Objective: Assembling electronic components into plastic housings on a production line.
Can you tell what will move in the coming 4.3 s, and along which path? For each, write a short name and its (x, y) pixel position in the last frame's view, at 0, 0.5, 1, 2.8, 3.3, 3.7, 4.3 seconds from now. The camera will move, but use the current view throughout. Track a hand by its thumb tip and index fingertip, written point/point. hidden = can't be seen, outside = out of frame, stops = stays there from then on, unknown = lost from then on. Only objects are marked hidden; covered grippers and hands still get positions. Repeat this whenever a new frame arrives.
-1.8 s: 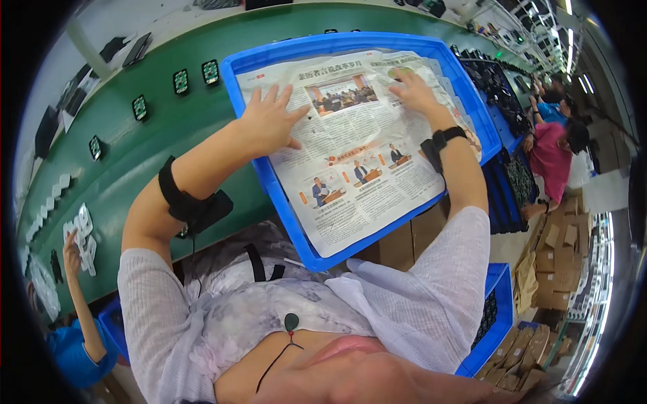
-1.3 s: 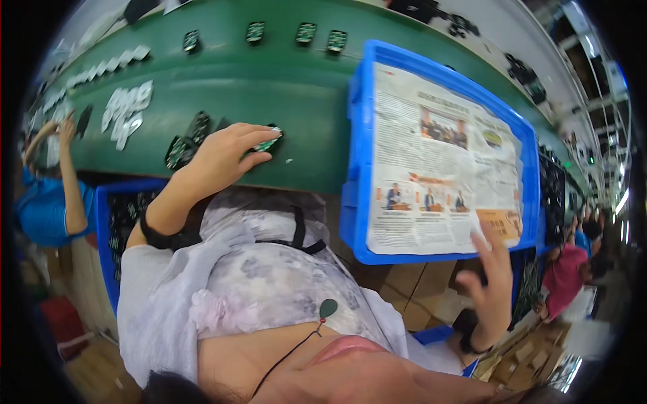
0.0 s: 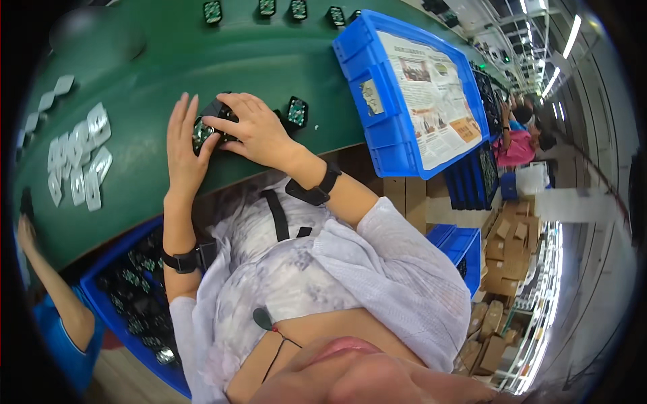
black housing with circuit board: (203, 134) (213, 126) (236, 116) stops
black housing with circuit board: (215, 109) (231, 87) stops
black housing with circuit board: (212, 11) (212, 11) (212, 11) (179, 70) (159, 91) (156, 97) (160, 82)
white plastic cover: hidden hidden hidden (156, 96) (144, 101) hidden hidden
left hand: (216, 133)/(199, 97) (217, 135)/(209, 100) (246, 127)/(220, 89) (157, 110)/(158, 89) (150, 119)/(144, 89) (152, 122)/(150, 93) (163, 101)/(149, 83)
right hand: (226, 143)/(210, 118) (250, 117)/(243, 89) (240, 59)/(231, 36) (185, 69)/(174, 58) (170, 88)/(156, 79) (175, 94)/(156, 87) (161, 77)/(150, 68)

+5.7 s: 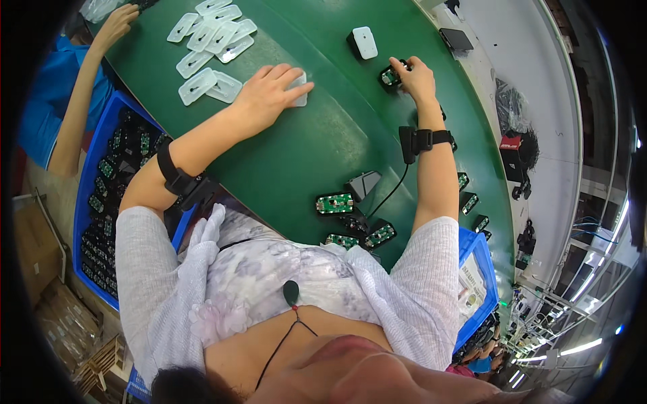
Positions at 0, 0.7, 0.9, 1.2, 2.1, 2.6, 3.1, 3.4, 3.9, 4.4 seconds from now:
black housing with circuit board: (392, 75) (374, 106) (333, 105) (325, 107) (375, 73) (364, 66) stops
black housing with circuit board: (427, 122) (427, 122) (427, 122) (427, 122) (427, 122) (427, 122) (406, 111) (350, 142) (353, 140) (304, 135)
white plastic cover: (297, 89) (335, 110) (327, 118) (341, 104) (378, 72) (375, 61) stops
white plastic cover: hidden (257, 91) (257, 91) (257, 91) (257, 91) (280, 102) (320, 119) (332, 128) (323, 127) hidden
left hand: (282, 95)/(308, 81) (320, 104)/(330, 84) (303, 96)/(333, 80) (296, 100)/(330, 88) (331, 106)/(337, 85) (278, 104)/(283, 86) (319, 119)/(320, 110) (326, 128)/(326, 119) (314, 130)/(321, 109) (291, 127)/(315, 109)
right hand: (390, 60)/(401, 63) (375, 113)/(380, 95) (342, 111)/(342, 91) (336, 116)/(333, 97) (383, 70)/(382, 53) (416, 62)/(424, 56) (420, 92)/(421, 86) (389, 124)/(393, 105) (377, 135)/(379, 116) (333, 132)/(328, 113)

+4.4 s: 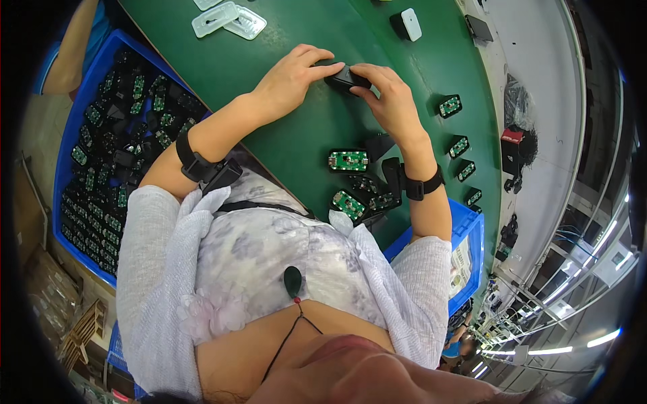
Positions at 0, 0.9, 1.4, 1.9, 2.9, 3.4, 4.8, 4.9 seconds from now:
black housing with circuit board: (346, 77) (371, 68) (431, 57) (433, 53) (438, 41) stops
black housing with circuit board: (449, 105) (449, 105) (449, 105) (449, 105) (413, 106) (369, 73) (448, 80) (451, 81)
white plastic cover: hidden hidden (436, 58) (438, 53) (446, 41) stops
white plastic cover: (245, 22) (245, 22) (245, 22) (273, 36) (362, 57) hidden (454, 81) (457, 82)
left hand: (310, 76)/(341, 61) (343, 71)/(344, 52) (311, 49)/(324, 30) (267, 56)/(301, 48) (341, 68)/(356, 43) (317, 61)/(354, 51) (256, 2)/outside outside
right hand: (355, 88)/(355, 68) (368, 70)/(370, 48) (421, 59)/(425, 45) (454, 57)/(461, 60) (406, 109)/(415, 92) (361, 78)/(367, 61) (434, 77)/(439, 65) (434, 76)/(437, 66)

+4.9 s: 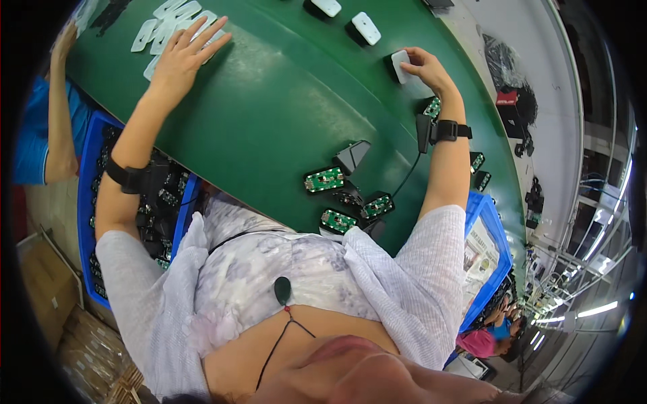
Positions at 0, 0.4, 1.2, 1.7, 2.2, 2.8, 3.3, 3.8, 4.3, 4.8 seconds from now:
black housing with circuit board: (399, 67) (374, 56) stops
black housing with circuit board: (433, 108) (433, 108) (383, 121) (326, 99) (290, 99) (307, 100) (385, 86) (408, 79) (396, 66) (396, 66)
white plastic cover: (404, 66) (383, 53) stops
white plastic cover: hidden (217, 55) (297, 93) (303, 92) hidden hidden (390, 82) (417, 76) (406, 63) (406, 63)
white plastic cover: hidden hidden hidden (262, 114) (252, 111) (240, 108) (240, 108) (249, 121) (250, 112) (262, 101)
left hand: (192, 52)/(225, 28) (196, 55)/(225, 36) (290, 107)/(296, 79) (270, 109)/(282, 69) (265, 103)/(294, 76) (288, 99)/(299, 72) (351, 106)/(345, 92) (249, 123)/(258, 106) (259, 121)/(258, 97) (287, 119)/(284, 100)
right hand: (400, 64)/(401, 51) (431, 80)/(445, 82) (390, 126)/(392, 105) (346, 102)/(344, 74) (315, 103)/(303, 83) (317, 94)/(309, 72) (387, 78)/(391, 59) (418, 67)/(412, 54) (459, 83)/(469, 80) (442, 126)/(451, 128)

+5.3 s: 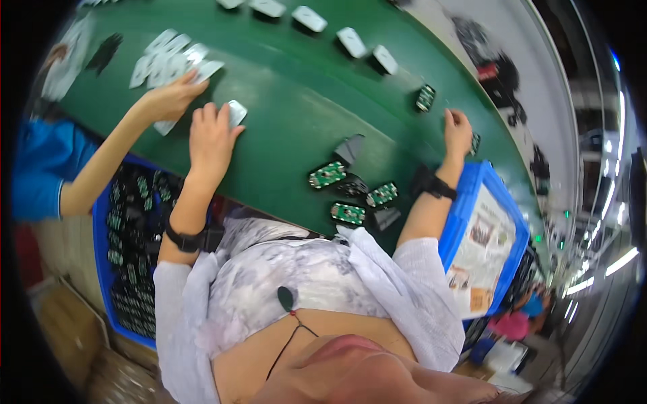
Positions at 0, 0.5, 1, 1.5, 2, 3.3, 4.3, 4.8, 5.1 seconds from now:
black housing with circuit board: (350, 149) (350, 149) (350, 149) (350, 149) (350, 149) (350, 149) (350, 149) (344, 123) (364, 111)
black housing with circuit board: (426, 97) (416, 91) (366, 104) (369, 104) (315, 86) (333, 78) (390, 68) stops
white plastic cover: (235, 113) (258, 118) (280, 106) (276, 107) (283, 106) (339, 81) (399, 65) stops
white plastic cover: hidden hidden hidden hidden hidden (203, 78) (212, 78) (243, 88) (281, 104)
left hand: (240, 128)/(227, 108) (252, 130)/(247, 105) (266, 113)/(288, 97) (256, 112)/(272, 93) (264, 114)/(264, 85) (315, 96)/(308, 90) (190, 91)/(224, 70) (230, 99)/(246, 78) (276, 114)/(280, 95)
right hand: (446, 109)/(450, 111) (403, 85)/(412, 75) (370, 103)/(377, 87) (373, 110)/(372, 92) (321, 94)/(318, 73) (329, 78)/(332, 58) (388, 103)/(379, 80) (354, 128)/(338, 114) (390, 110)/(373, 95)

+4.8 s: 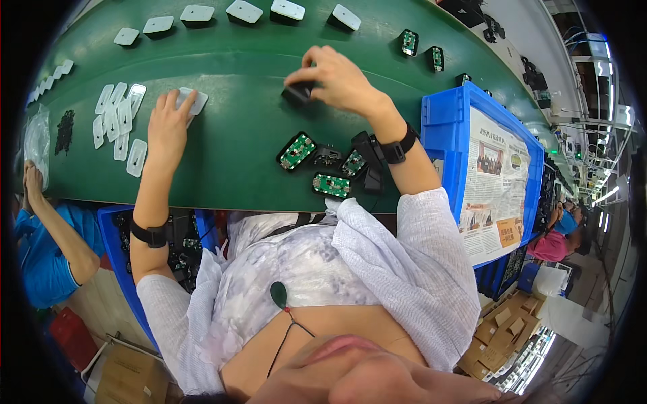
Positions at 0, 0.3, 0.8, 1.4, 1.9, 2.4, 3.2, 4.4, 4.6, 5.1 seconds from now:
black housing with circuit board: (298, 93) (318, 73) (336, 73) (239, 77) (234, 101) (235, 102) (252, 68) (352, 28) stops
black housing with circuit board: (408, 42) (408, 42) (408, 42) (408, 42) (408, 42) (408, 42) (408, 42) (391, 39) (369, 18) (286, 71)
white plastic cover: (193, 100) (233, 100) (226, 91) (235, 100) (233, 110) (242, 95) (258, 72) (357, 22) stops
white plastic cover: hidden (233, 124) (224, 115) (223, 144) (223, 144) (223, 144) (223, 144) (213, 143) (232, 113) (244, 104)
left hand: (187, 115)/(193, 90) (234, 111)/(229, 91) (228, 103)/(216, 76) (222, 100)/(216, 76) (208, 117)/(225, 87) (207, 123)/(226, 91) (246, 87)/(239, 71) (212, 158)/(204, 131) (233, 128)/(222, 106) (229, 118)/(230, 90)
right hand: (315, 94)/(292, 86) (347, 62)/(323, 54) (327, 74)/(334, 55) (254, 79)/(242, 61) (247, 104)/(236, 88) (248, 108)/(235, 92) (252, 73)/(250, 51) (380, 27)/(395, 22) (365, 20)/(370, 11) (303, 74)/(296, 54)

